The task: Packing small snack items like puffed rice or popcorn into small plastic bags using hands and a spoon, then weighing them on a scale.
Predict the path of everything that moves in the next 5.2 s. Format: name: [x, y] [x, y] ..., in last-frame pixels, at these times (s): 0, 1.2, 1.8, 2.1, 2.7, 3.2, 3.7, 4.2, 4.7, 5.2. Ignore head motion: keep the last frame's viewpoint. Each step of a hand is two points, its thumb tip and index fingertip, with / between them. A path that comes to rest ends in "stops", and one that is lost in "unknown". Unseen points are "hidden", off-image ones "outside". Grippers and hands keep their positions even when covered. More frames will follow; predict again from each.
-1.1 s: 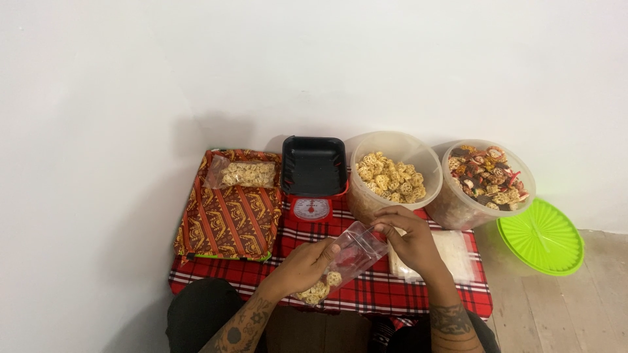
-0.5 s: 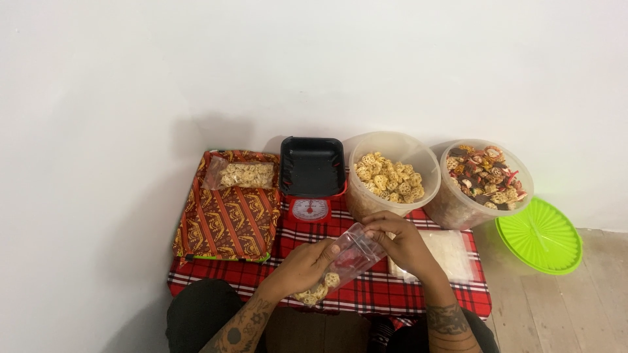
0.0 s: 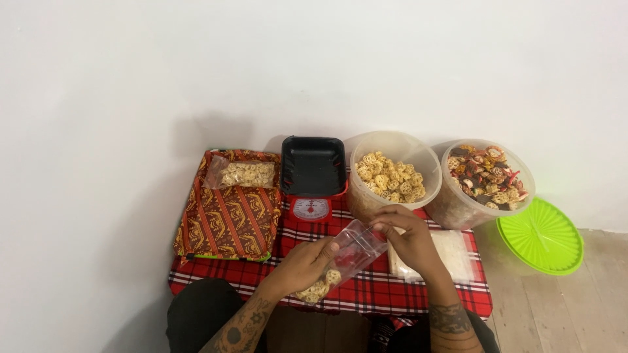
clear zip bag with round snacks: [341, 262] [340, 254] [340, 253] [340, 257] [340, 256] [339, 257] [339, 254] [338, 274] [333, 258] [335, 250]
metal spoon: [365, 236] hidden hidden [367, 231] hidden hidden [367, 227] [384, 215] [402, 203] [419, 192]
left hand: [335, 243]/[342, 250] [334, 242]/[334, 245] [333, 241]/[336, 246] [337, 244]/[337, 249] [336, 244]/[336, 249] [334, 244]/[336, 249] [331, 241]/[334, 243] [329, 241]/[339, 270] [326, 234]/[333, 256] [327, 236]/[332, 248]
right hand: [374, 229]/[371, 223] [373, 229]/[368, 223] [372, 229]/[368, 222] [378, 225]/[376, 219] [368, 235]/[364, 231] [367, 234]/[360, 228] [384, 220]/[383, 218] [373, 233]/[368, 231] [376, 230]/[372, 223] [416, 219]/[414, 211]

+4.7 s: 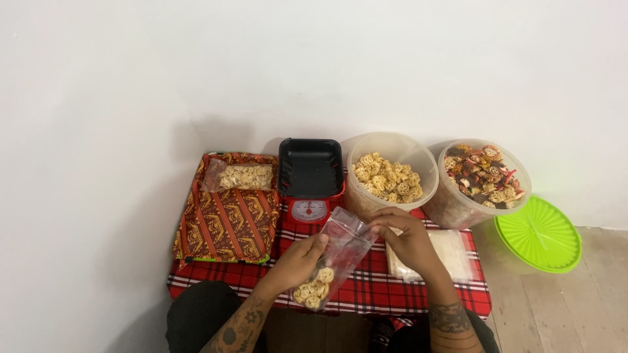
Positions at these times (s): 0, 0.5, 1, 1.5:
clear zip bag with round snacks: [333, 258] [334, 250] [337, 252] [328, 242]
metal spoon: [401, 203] [417, 191] [395, 205] hidden
left hand: [326, 234]/[333, 256] [326, 236]/[332, 248] [330, 240]/[333, 240] [316, 238]/[327, 235]
right hand: [376, 230]/[371, 223] [415, 218]/[413, 211] [404, 211]/[405, 203] [416, 231]/[461, 223]

